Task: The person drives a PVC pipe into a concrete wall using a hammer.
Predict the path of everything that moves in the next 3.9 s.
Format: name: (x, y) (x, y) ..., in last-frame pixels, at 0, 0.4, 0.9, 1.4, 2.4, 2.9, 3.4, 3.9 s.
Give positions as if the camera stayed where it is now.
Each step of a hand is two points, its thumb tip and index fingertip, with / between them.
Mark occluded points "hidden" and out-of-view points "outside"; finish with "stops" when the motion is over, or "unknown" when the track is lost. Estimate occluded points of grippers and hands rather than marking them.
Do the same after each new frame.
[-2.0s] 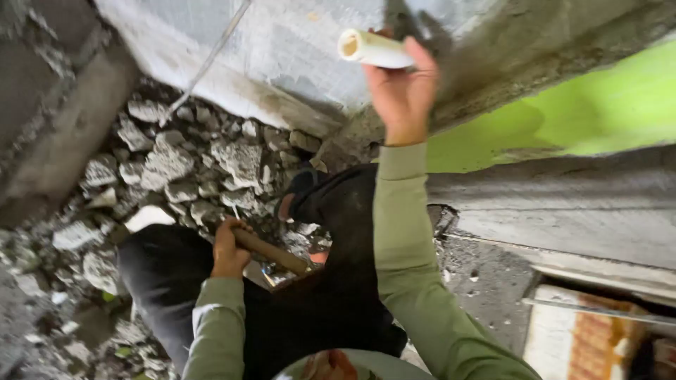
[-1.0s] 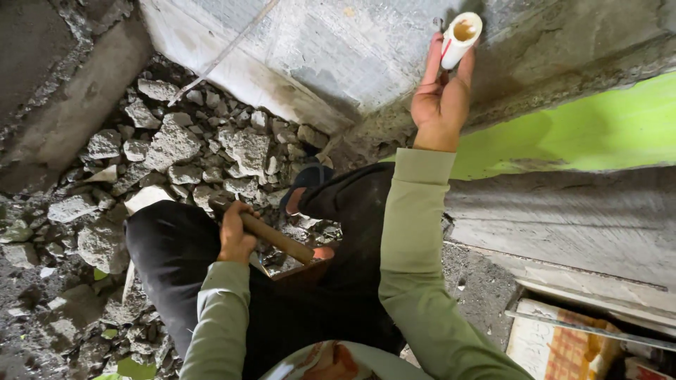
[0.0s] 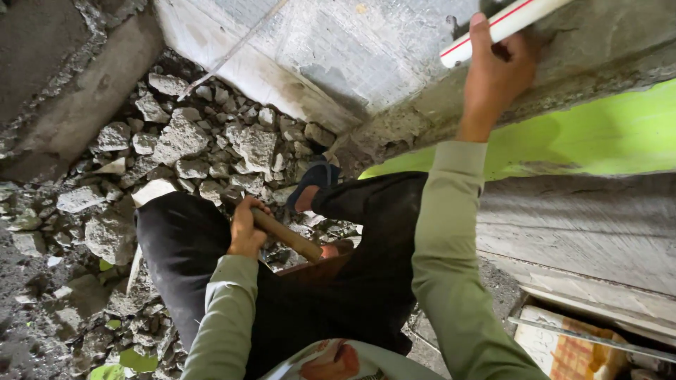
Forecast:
white PVC pipe with red stripe: (507, 22) (510, 49) (517, 62) (506, 73) (503, 79) (508, 73) (495, 81) (487, 82)
hammer with wooden handle: (275, 228) (276, 231) (269, 237) (270, 232) (270, 235) (269, 234) (271, 235) (305, 261)
left hand: (255, 198)/(257, 203) (257, 200)/(258, 205) (248, 204)/(251, 209) (252, 203)/(254, 205) (250, 206)/(252, 209) (248, 204)/(250, 208) (252, 205)/(253, 207) (303, 240)/(305, 240)
right hand: (480, 20)/(488, 35) (526, 24)/(530, 14) (565, 35)/(533, 54) (535, 41)/(534, 49) (540, 50)/(527, 58) (556, 44)/(528, 64) (526, 58)/(519, 65) (515, 56)/(518, 60)

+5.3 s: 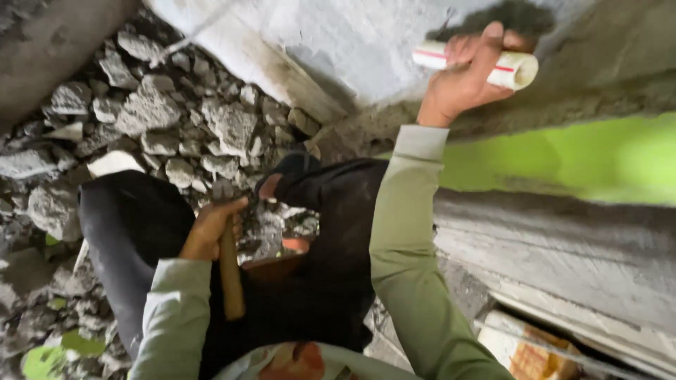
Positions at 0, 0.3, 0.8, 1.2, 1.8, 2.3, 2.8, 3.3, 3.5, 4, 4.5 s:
white PVC pipe with red stripe: (472, 62) (478, 65) (471, 68) (471, 64) (471, 67) (472, 70) (474, 65) (476, 70) (470, 69) (389, 29) (414, 55)
hammer with wooden handle: (228, 251) (230, 239) (234, 236) (236, 235) (236, 235) (237, 236) (236, 234) (237, 233) (237, 234) (230, 230) (207, 233)
left hand: (244, 201)/(233, 210) (237, 189)/(235, 196) (238, 190)/(237, 194) (240, 191)/(237, 195) (237, 190)/(237, 195) (238, 190)/(235, 194) (236, 189)/(235, 195) (233, 189)/(234, 194) (235, 187)/(234, 193) (225, 183)/(229, 188) (210, 187)/(207, 193)
right hand: (491, 36)/(506, 41) (492, 37)/(509, 39) (488, 38)/(494, 47) (487, 33)/(493, 40) (484, 37)/(494, 41) (480, 38)/(495, 44) (478, 39)/(486, 46) (483, 41)/(495, 45) (465, 48)/(483, 47) (384, 27)/(405, 12) (387, 39)/(404, 17)

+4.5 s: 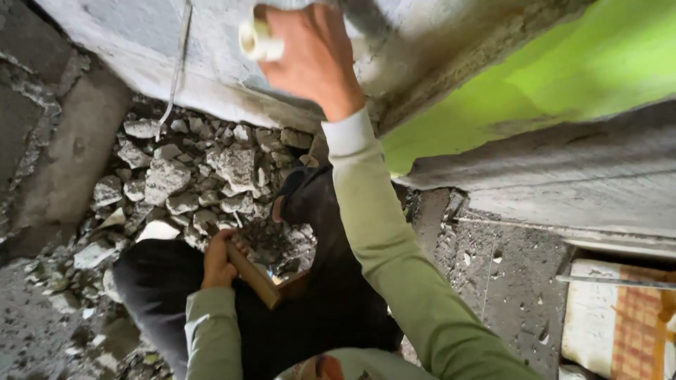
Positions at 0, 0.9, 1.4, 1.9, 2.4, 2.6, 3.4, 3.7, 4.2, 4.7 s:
white PVC pipe with red stripe: (296, 44) (298, 40) (307, 44) (293, 44) (340, 22) (371, 27) (325, 67) (322, 70) (320, 77) (295, 84)
right hand: (262, 45)/(261, 18) (276, 57)/(250, 34) (280, 62)/(268, 38) (263, 59)/(257, 36) (307, 8)/outside (359, 8)/(360, 18) (311, 61)/(363, 39) (320, 65)/(307, 66) (352, 40)/(348, 53) (307, 36)/(300, 39)

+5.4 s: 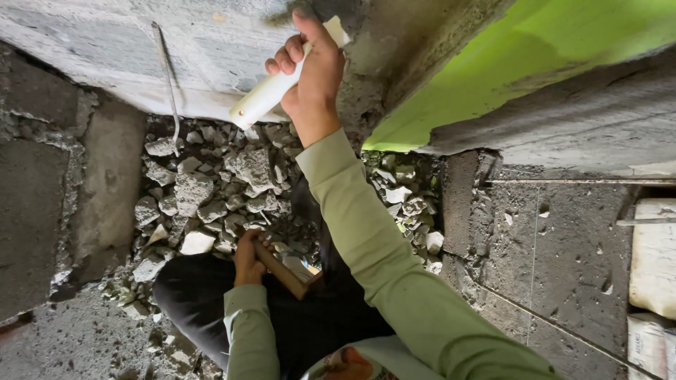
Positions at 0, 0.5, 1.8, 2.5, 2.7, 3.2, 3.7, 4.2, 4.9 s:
white PVC pipe with red stripe: (288, 75) (276, 63) (265, 49) (271, 62) (271, 49) (265, 63) (272, 54) (269, 44) (277, 52)
right hand: (301, 17)/(306, 45) (284, 10)/(290, 30) (277, 1)/(289, 24) (278, 1)/(293, 25) outside/(285, 19) (275, 2)/(285, 25) outside/(287, 15) outside/(292, 4) outside/(293, 11)

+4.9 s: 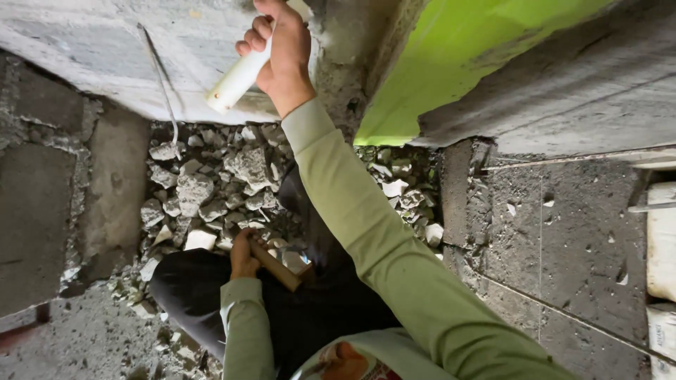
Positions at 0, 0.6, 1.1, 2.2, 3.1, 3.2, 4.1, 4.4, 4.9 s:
white PVC pipe with red stripe: (257, 56) (258, 54) (260, 53) (252, 47) (263, 61) (262, 50) (267, 63) (271, 47) (269, 43)
right hand: (261, 0)/(270, 16) outside/(270, 14) (272, 1)/(274, 16) outside/(267, 12) (266, 7)/(274, 22) outside/(280, 17) (274, 7)/(286, 23) outside/(286, 3) outside/(296, 18)

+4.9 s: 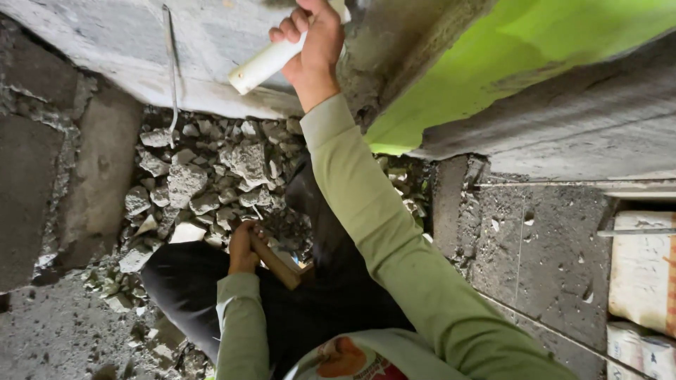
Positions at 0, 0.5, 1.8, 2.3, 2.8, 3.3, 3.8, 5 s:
white PVC pipe with red stripe: (287, 45) (287, 60) (301, 49) (306, 48) (319, 55) (324, 49) (331, 51) (340, 40)
hammer with wooden handle: (265, 254) (265, 255) (270, 249) (270, 250) (270, 248) (270, 247) (277, 247) (277, 244)
right hand: (304, 0)/(315, 23) (293, 8)/(304, 21) outside/(302, 11) (296, 2)/(307, 14) (302, 9)/(313, 20) (306, 8)/(316, 17) outside/(329, 9) (328, 1)/(337, 2)

